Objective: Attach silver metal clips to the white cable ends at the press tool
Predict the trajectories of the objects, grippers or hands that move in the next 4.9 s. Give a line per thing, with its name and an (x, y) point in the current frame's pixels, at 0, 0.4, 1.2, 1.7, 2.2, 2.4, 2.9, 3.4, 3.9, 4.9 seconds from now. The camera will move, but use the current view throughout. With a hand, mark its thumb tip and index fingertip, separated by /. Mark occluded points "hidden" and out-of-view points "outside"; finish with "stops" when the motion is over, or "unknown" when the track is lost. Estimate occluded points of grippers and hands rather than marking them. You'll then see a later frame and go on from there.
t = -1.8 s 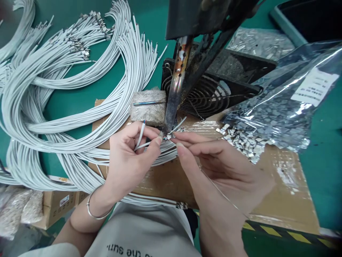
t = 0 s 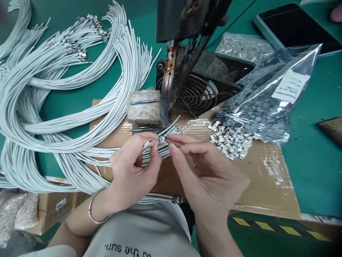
white cable with metal clip: (144, 151) (144, 147) (144, 146) (139, 148) (154, 198) stops
white cable with metal clip: (146, 145) (146, 142) (146, 142) (142, 141) (152, 189) (152, 181) (151, 170) (152, 169) (145, 174) (147, 170)
thin solder wire: (206, 188) (203, 180) (202, 179) (206, 182) (253, 211) (269, 221) (235, 201) (205, 195) (213, 197) (196, 197)
small silver metal clip: hidden hidden hidden hidden (214, 162) (214, 165) (193, 165) (164, 167) (170, 172) (164, 168)
left hand: (151, 145)/(157, 150) (152, 140)/(157, 146) (152, 142)/(158, 146) (153, 141)/(157, 146) (170, 190)/(168, 200) (167, 185)/(167, 192) (166, 171)/(163, 175) (162, 164)/(157, 173) (162, 171)/(161, 178) (166, 163)/(154, 176)
right hand: (171, 150)/(175, 154) (170, 139)/(173, 144) (171, 139)/(174, 146) (174, 141)/(177, 146) (252, 165)/(234, 166) (215, 167)/(215, 165) (193, 166)/(193, 165) (167, 168)/(162, 165) (172, 173)/(167, 173) (166, 170)/(162, 168)

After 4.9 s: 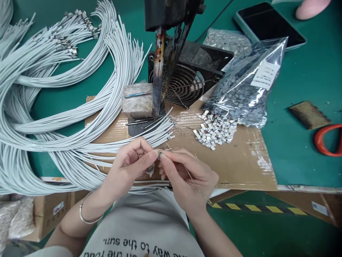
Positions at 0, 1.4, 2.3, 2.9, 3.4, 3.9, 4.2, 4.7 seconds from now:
white cable with metal clip: (144, 157) (144, 155) (143, 151) (143, 151) (142, 147) (137, 139) (136, 136) (136, 134)
thin solder wire: (190, 176) (184, 177) (205, 162) (203, 168) (208, 176) (205, 166) (198, 163) (197, 160)
small silver metal clip: (160, 153) (160, 150) (166, 144) (164, 145) (163, 144) (158, 132) (157, 128) (156, 126)
left hand: (162, 148)/(151, 163) (160, 146)/(158, 152) (157, 148)/(156, 151) (157, 149)/(156, 152) (156, 145)/(156, 149) (153, 134)/(151, 138) (151, 131)/(150, 134) (150, 129)/(150, 133)
right hand: (162, 157)/(158, 154) (160, 155)/(157, 149) (169, 142)/(167, 140) (168, 145)/(163, 141) (187, 144)/(169, 131) (182, 139)/(183, 150) (169, 144)/(175, 145) (167, 142)/(173, 143)

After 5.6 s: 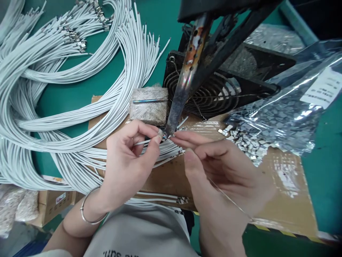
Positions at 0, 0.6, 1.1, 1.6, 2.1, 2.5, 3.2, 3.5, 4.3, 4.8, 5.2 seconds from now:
thin solder wire: (220, 191) (225, 194) (228, 197) (228, 198) (227, 197) (226, 197) (227, 197) (226, 196) (225, 194) stops

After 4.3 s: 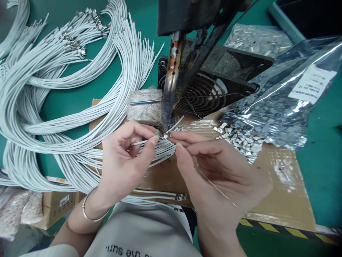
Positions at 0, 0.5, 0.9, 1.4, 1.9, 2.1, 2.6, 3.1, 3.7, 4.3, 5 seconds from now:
thin solder wire: (214, 186) (212, 185) (212, 185) (213, 185) (211, 185) (211, 186) (208, 184) (207, 182) (208, 182) (208, 184) (208, 189)
left hand: (156, 137)/(156, 142) (158, 137)/(156, 142) (157, 137)/(156, 141) (157, 138)/(157, 143) (159, 139)/(157, 143) (158, 139)/(157, 143) (159, 138)/(156, 142) (162, 142)/(156, 142) (161, 138)/(156, 141) (157, 134)/(155, 140) (158, 134)/(153, 140)

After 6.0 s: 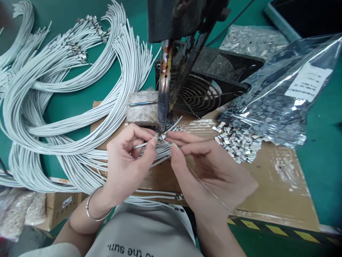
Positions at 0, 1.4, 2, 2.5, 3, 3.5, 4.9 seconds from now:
white cable with metal clip: (139, 146) (138, 145) (139, 146) (138, 145) (137, 145) (139, 146) (147, 180)
thin solder wire: (204, 184) (202, 181) (202, 182) (201, 180) (201, 180) (203, 183) (211, 200)
small silver metal clip: (164, 136) (164, 134) (164, 135) (164, 135) (164, 135) (165, 137) (174, 179)
left hand: (160, 141)/(155, 144) (161, 140)/(154, 140) (160, 141)/(155, 141) (160, 140)/(155, 141) (159, 141)/(155, 141) (163, 141)/(155, 144) (164, 177)/(162, 182)
right hand: (170, 149)/(175, 155) (169, 147)/(171, 152) (170, 147)/(172, 152) (169, 146)/(172, 151) (168, 148)/(171, 152) (171, 147)/(173, 154) (178, 171)/(176, 189)

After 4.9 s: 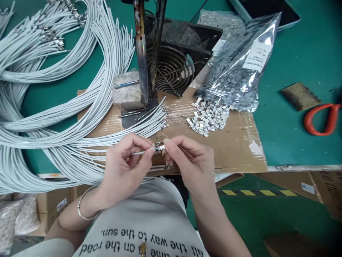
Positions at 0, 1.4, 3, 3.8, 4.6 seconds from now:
thin solder wire: (191, 156) (249, 177) hidden (185, 136) (187, 139)
worn brown cleaning pad: (300, 96) (300, 96) (217, 113) (146, 117) (140, 120)
left hand: (153, 148)/(151, 152) (125, 157)/(127, 151) (125, 133)/(124, 127) (139, 124)/(141, 116) (134, 122)/(130, 118)
right hand: (163, 140)/(163, 156) (222, 138)/(204, 147) (227, 114)/(247, 98) (156, 120)/(159, 115) (150, 119)/(153, 113)

